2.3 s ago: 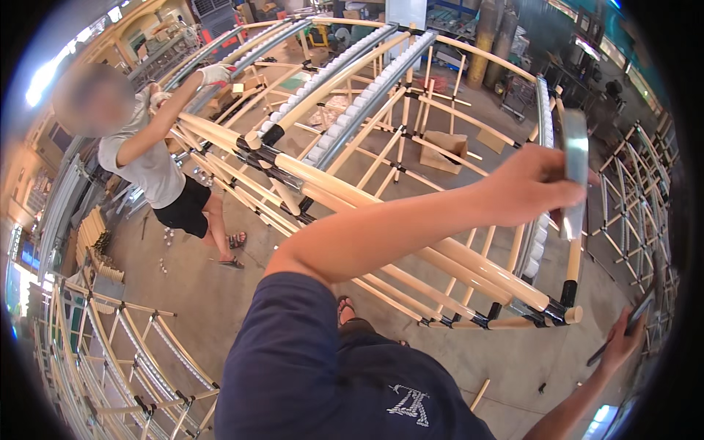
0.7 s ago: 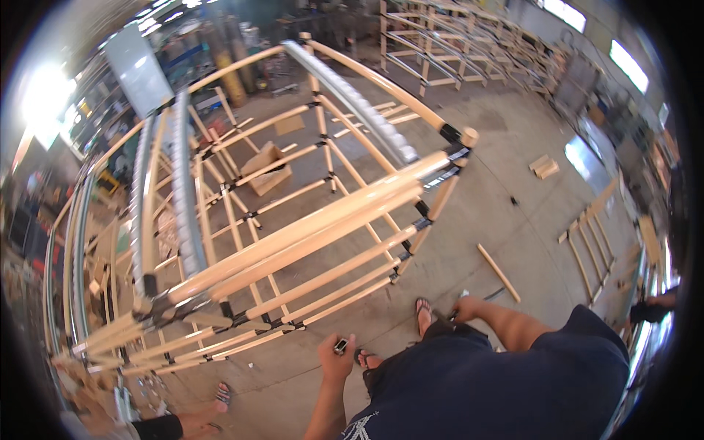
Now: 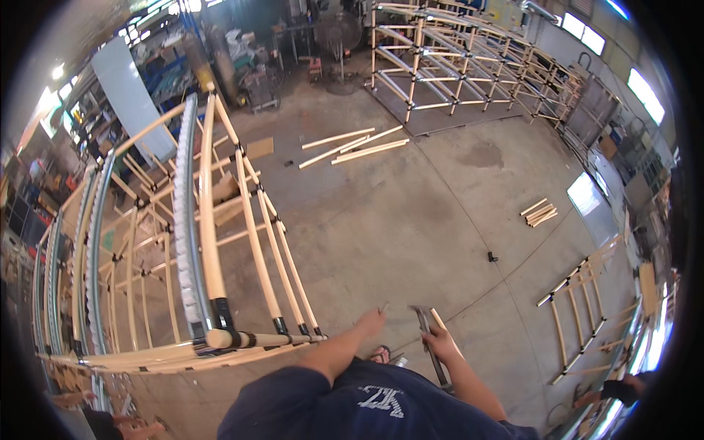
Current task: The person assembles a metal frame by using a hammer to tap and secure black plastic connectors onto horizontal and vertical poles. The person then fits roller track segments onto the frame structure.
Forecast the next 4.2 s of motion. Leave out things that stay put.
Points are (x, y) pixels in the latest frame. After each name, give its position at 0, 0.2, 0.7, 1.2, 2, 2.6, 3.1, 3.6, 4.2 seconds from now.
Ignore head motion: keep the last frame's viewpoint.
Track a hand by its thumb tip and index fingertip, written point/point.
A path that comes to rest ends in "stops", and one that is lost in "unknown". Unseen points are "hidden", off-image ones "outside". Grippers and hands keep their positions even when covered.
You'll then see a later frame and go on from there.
hammer with dark handle: (427, 332) (428, 302) (381, 198) (344, 128) (213, 72) (216, 74) (214, 74) (219, 68) (219, 82)
short rectangular metal tube: (384, 309) (385, 277) (309, 252) (299, 241) hidden hidden hidden hidden hidden
left hand: (385, 314)/(381, 315) (381, 283)/(379, 285) (311, 255)/(308, 257) (304, 241)/(307, 249) (302, 254)/(308, 260) (305, 259)/(312, 264) (307, 257)/(313, 261) (305, 258)/(311, 262) (301, 249)/(307, 252)
right hand: (423, 335)/(422, 335) (429, 315)/(426, 322) (441, 288)/(443, 295) (352, 137)/(352, 138) (230, 65)/(219, 62) (230, 66)/(226, 66) (229, 68)/(223, 66) (236, 69)/(229, 66) (237, 72)/(229, 70)

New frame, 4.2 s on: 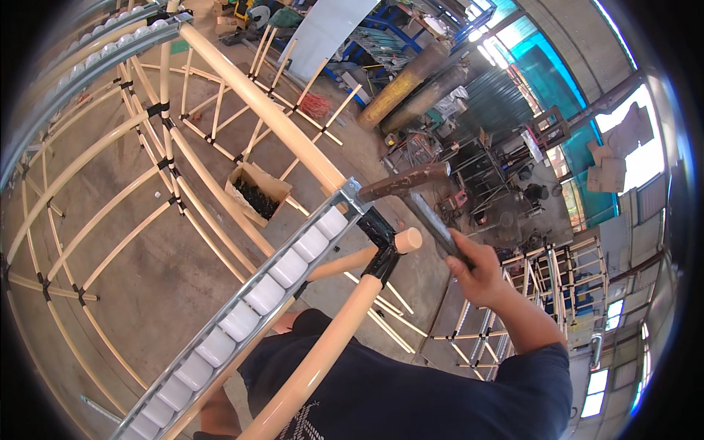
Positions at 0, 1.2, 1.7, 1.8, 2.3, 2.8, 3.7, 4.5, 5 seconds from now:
hammer with dark handle: (424, 211) (443, 197) (397, 112) (382, 96) (220, 12) (197, 9) outside (197, 16) outside
short rectangular metal tube: hidden (304, 256) (288, 37) outside (101, 40) (119, 42) (120, 44) (116, 51) (117, 58)
left hand: (232, 358)/(233, 363) (310, 258)/(298, 262) (293, 46)/(283, 45) (299, 5)/(289, 1) (110, 41)/(102, 47) (119, 49)/(111, 53) (119, 51)/(110, 57) (118, 56)/(110, 56) (118, 60)/(111, 59)
right hand: (457, 258)/(457, 227) (439, 205)/(437, 208) (395, 118)/(383, 112) (375, 101)/(363, 97) (243, 20)/(228, 14) outside outside (214, 12)/(196, 12) outside

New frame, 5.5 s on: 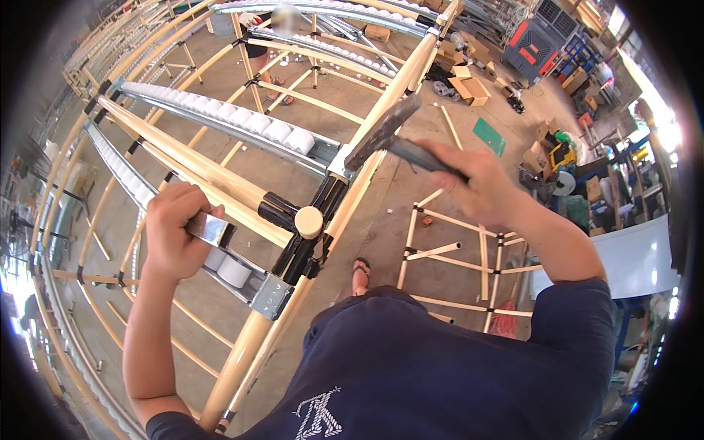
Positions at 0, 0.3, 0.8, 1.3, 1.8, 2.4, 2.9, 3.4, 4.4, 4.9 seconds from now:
hammer with dark handle: (407, 151) (407, 140) (458, 165) (501, 189) (492, 142) (468, 85) (454, 75) stops
short rectangular metal tube: (208, 229) (205, 232) (208, 219) (279, 32) (372, 41) (403, 14) (415, 21) stops
left hand: (216, 210)/(197, 216) (212, 215)/(193, 220) (216, 215)/(197, 217) (289, 40)/(270, 41) (371, 46)/(375, 41) (407, 18)/(402, 16) (408, 23)/(402, 21) (405, 24)/(400, 20) stops
right hand: (446, 159)/(430, 127) (442, 159)/(430, 120) (462, 198)/(459, 163) (491, 191)/(489, 190) (487, 145)/(483, 146) (466, 87)/(459, 88) (456, 74)/(444, 81) stops

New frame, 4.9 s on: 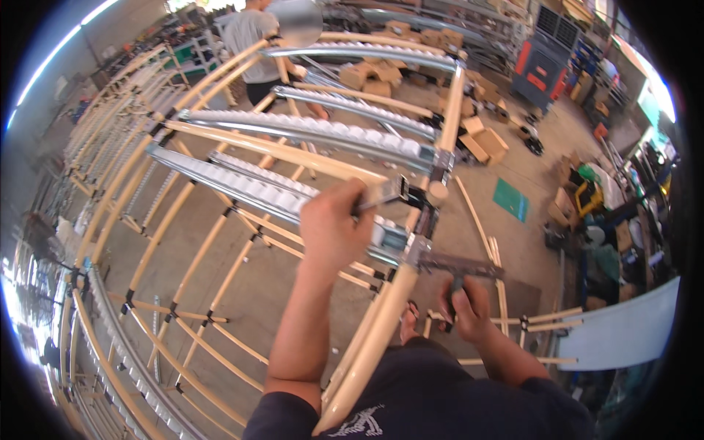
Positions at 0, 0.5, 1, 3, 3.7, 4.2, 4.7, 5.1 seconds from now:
hammer with dark handle: (456, 283) (509, 259) (473, 255) (452, 195) (477, 171) (475, 175) (462, 183) (454, 138)
short rectangular metal tube: (381, 195) (376, 190) (376, 189) (369, 128) (368, 106) (366, 109) (318, 135) (284, 136)
left hand: (366, 208)/(358, 204) (365, 203)/(357, 203) (365, 202)/(356, 204) (374, 135)/(359, 134) (364, 128)/(354, 127) (364, 126)/(351, 125) (329, 142)/(318, 138) (293, 142)/(290, 146)
right hand: (457, 294)/(444, 292) (511, 271)/(492, 280) (490, 271)/(482, 271) (451, 205)/(446, 213) (482, 174)/(465, 181) (478, 182)/(460, 182) (464, 185)/(465, 188) (456, 140)/(460, 149)

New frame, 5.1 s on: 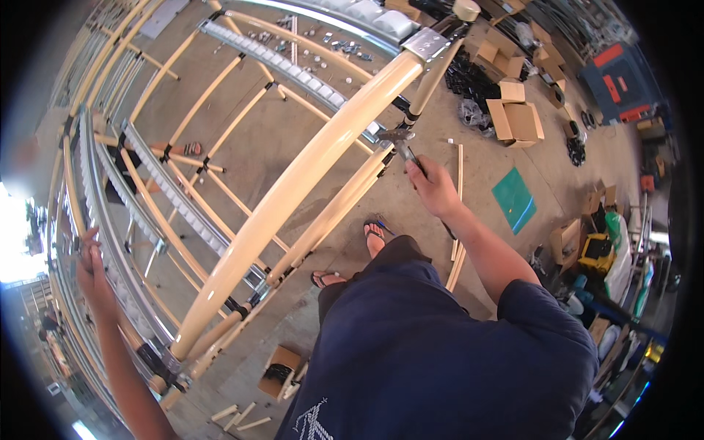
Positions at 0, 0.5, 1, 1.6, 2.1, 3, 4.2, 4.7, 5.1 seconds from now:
hammer with dark handle: (409, 156) (406, 139) (400, 112) (407, 130) (414, 137) (426, 132) (414, 139) (395, 128) (348, 112)
short rectangular metal tube: (86, 244) outside (306, 301) (321, 210) (337, 126) (352, 130) (348, 127) (340, 129) (343, 131)
left hand: (93, 249)/(99, 241) outside/(210, 430) (315, 298)/(322, 310) (334, 205)/(335, 202) (355, 120)/(351, 128) (373, 127)/(375, 134) (357, 117)/(362, 129) (352, 120)/(354, 128) (347, 136)/(347, 139)
right hand: (409, 164)/(413, 178) (400, 153)/(414, 150) (405, 128)/(412, 121) (417, 139)/(424, 131) (427, 162)/(429, 148) (422, 146)/(418, 139) (427, 149)/(428, 146) (401, 150)/(410, 139) (343, 136)/(355, 129)

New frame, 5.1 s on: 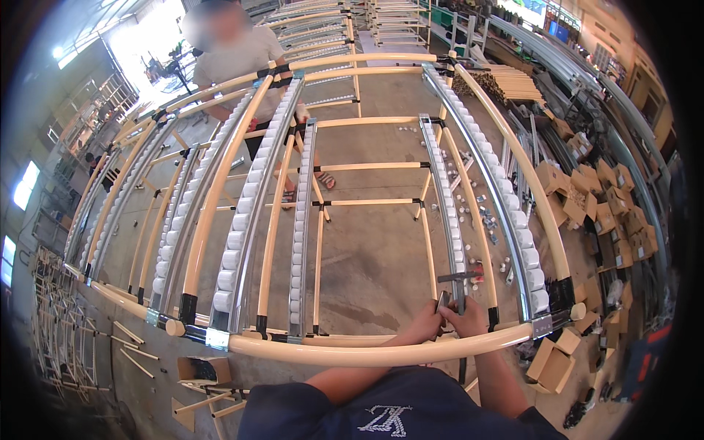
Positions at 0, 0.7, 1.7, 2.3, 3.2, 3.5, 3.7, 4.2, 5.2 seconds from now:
hammer with dark handle: (460, 297) (439, 283) (454, 286) (454, 285) (462, 277) (477, 314) (480, 331) (484, 337) (486, 342)
short rectangular metal tube: (443, 301) hidden hidden hidden (430, 308) (434, 269) (448, 273) (450, 282) (452, 283)
left hand: (443, 307)/(440, 307) outside unknown
right hand: (443, 309)/(453, 310) (428, 295)/(432, 298) (442, 299)/(449, 304) (444, 297)/(450, 303) (456, 288)/(464, 296) (474, 324)/(484, 320) (481, 342)/(488, 333) (486, 346)/(490, 342) (487, 353)/(494, 347)

